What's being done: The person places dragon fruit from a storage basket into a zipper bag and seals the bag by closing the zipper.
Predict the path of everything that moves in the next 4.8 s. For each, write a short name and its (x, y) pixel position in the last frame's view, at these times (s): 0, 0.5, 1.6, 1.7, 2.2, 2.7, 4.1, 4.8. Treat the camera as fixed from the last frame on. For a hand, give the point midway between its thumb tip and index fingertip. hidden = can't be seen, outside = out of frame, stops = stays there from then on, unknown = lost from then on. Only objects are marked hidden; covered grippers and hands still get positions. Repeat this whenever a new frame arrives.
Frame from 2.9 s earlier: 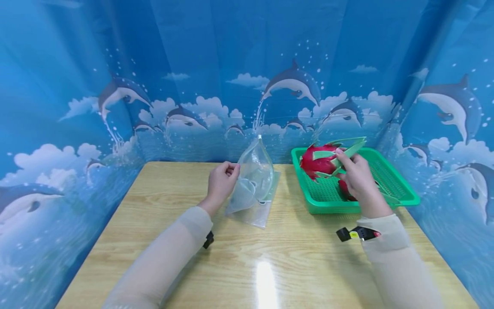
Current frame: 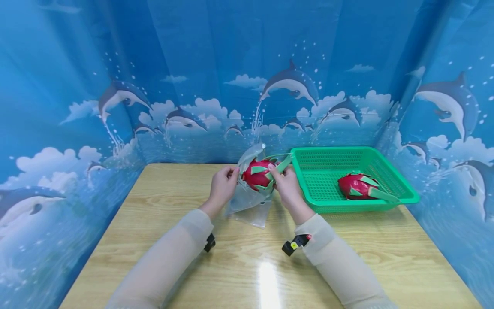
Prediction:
red dragon fruit: (259, 175) (257, 178) (254, 180) (253, 180) (252, 185) (252, 187) (252, 193) (252, 194)
right hand: (272, 164) (262, 171) (255, 174) (254, 174) (256, 171) (257, 174) (268, 180) (275, 180)

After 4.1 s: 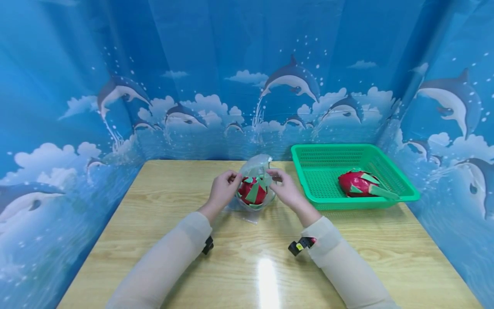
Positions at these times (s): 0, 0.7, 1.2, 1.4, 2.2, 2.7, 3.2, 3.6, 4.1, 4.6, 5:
clear zipper bag: (253, 188) (254, 188) (254, 187) (254, 187) (254, 188) (255, 185) (255, 182) (255, 179) (255, 172) (254, 164) (255, 162)
red dragon fruit: (252, 191) (253, 191) (253, 191) (253, 191) (253, 190) (255, 185) (256, 182) (255, 182) (255, 182) (257, 179) (260, 180)
left hand: (241, 178) (241, 177) (242, 177) (242, 177) (236, 174) (229, 167) (224, 161) (224, 157) (223, 151) (223, 144) (222, 141)
right hand: (268, 177) (275, 178) (274, 182) (272, 183) (271, 182) (275, 172) (277, 164) (278, 157) (279, 145) (282, 134) (283, 129)

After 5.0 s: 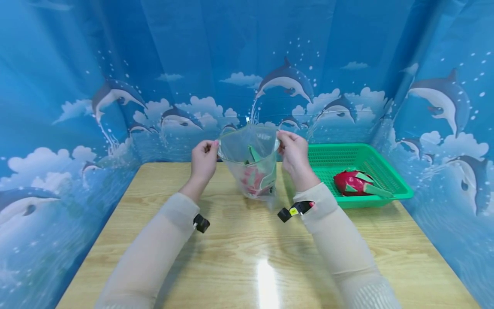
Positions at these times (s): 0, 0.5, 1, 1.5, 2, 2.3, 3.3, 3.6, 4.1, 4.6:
clear zipper bag: (251, 163) (250, 163) (243, 164) (236, 161) (236, 159) (241, 163) (248, 168) (250, 171) (255, 175) (258, 177)
red dragon fruit: (255, 180) (258, 182) (245, 186) (234, 186) (231, 187) (232, 185) (233, 186) (234, 185) (236, 185) (240, 185)
left hand: (218, 143) (215, 136) (207, 129) (202, 120) (208, 116) (215, 124) (224, 142) (227, 148) (233, 157) (237, 162)
right hand: (277, 130) (278, 125) (272, 126) (270, 128) (273, 127) (278, 129) (286, 141) (288, 144) (293, 150) (294, 154)

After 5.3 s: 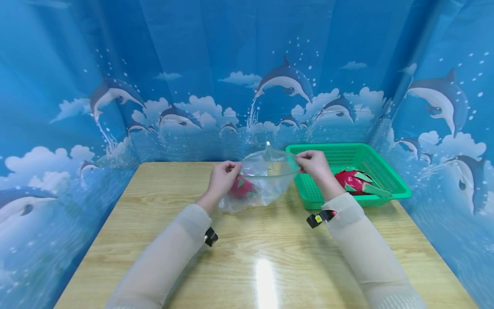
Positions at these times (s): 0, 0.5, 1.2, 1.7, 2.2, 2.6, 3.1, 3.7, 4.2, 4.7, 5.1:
left hand: (240, 166) (243, 169) (245, 171) (245, 172) (246, 172) (246, 172) (246, 174) (248, 174) stops
right hand: (295, 157) (298, 160) (307, 163) (317, 168) (335, 171) (351, 171) (361, 173) (360, 178) (359, 180) (363, 182) (363, 182)

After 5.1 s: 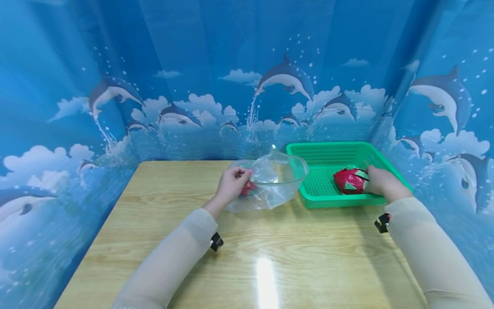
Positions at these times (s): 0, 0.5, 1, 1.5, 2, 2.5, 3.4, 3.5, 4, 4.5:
red dragon fruit: (352, 181) (351, 180) (350, 177) (346, 167) (342, 161) (335, 153) (307, 156) (304, 157) (292, 166) (292, 171)
right hand: (364, 181) (361, 179) (361, 174) (359, 166) (355, 159) (349, 151) (321, 153) (317, 154) (304, 161) (302, 167)

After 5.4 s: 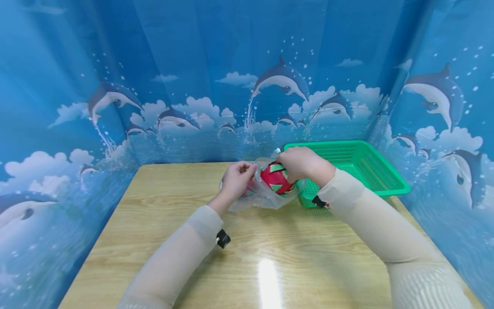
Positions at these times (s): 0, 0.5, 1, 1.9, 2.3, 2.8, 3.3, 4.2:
red dragon fruit: (278, 179) (275, 185) (272, 188) (274, 190) stops
right hand: (283, 177) (276, 182) (275, 186) (274, 186) (276, 179) (287, 172) (293, 172) (296, 174)

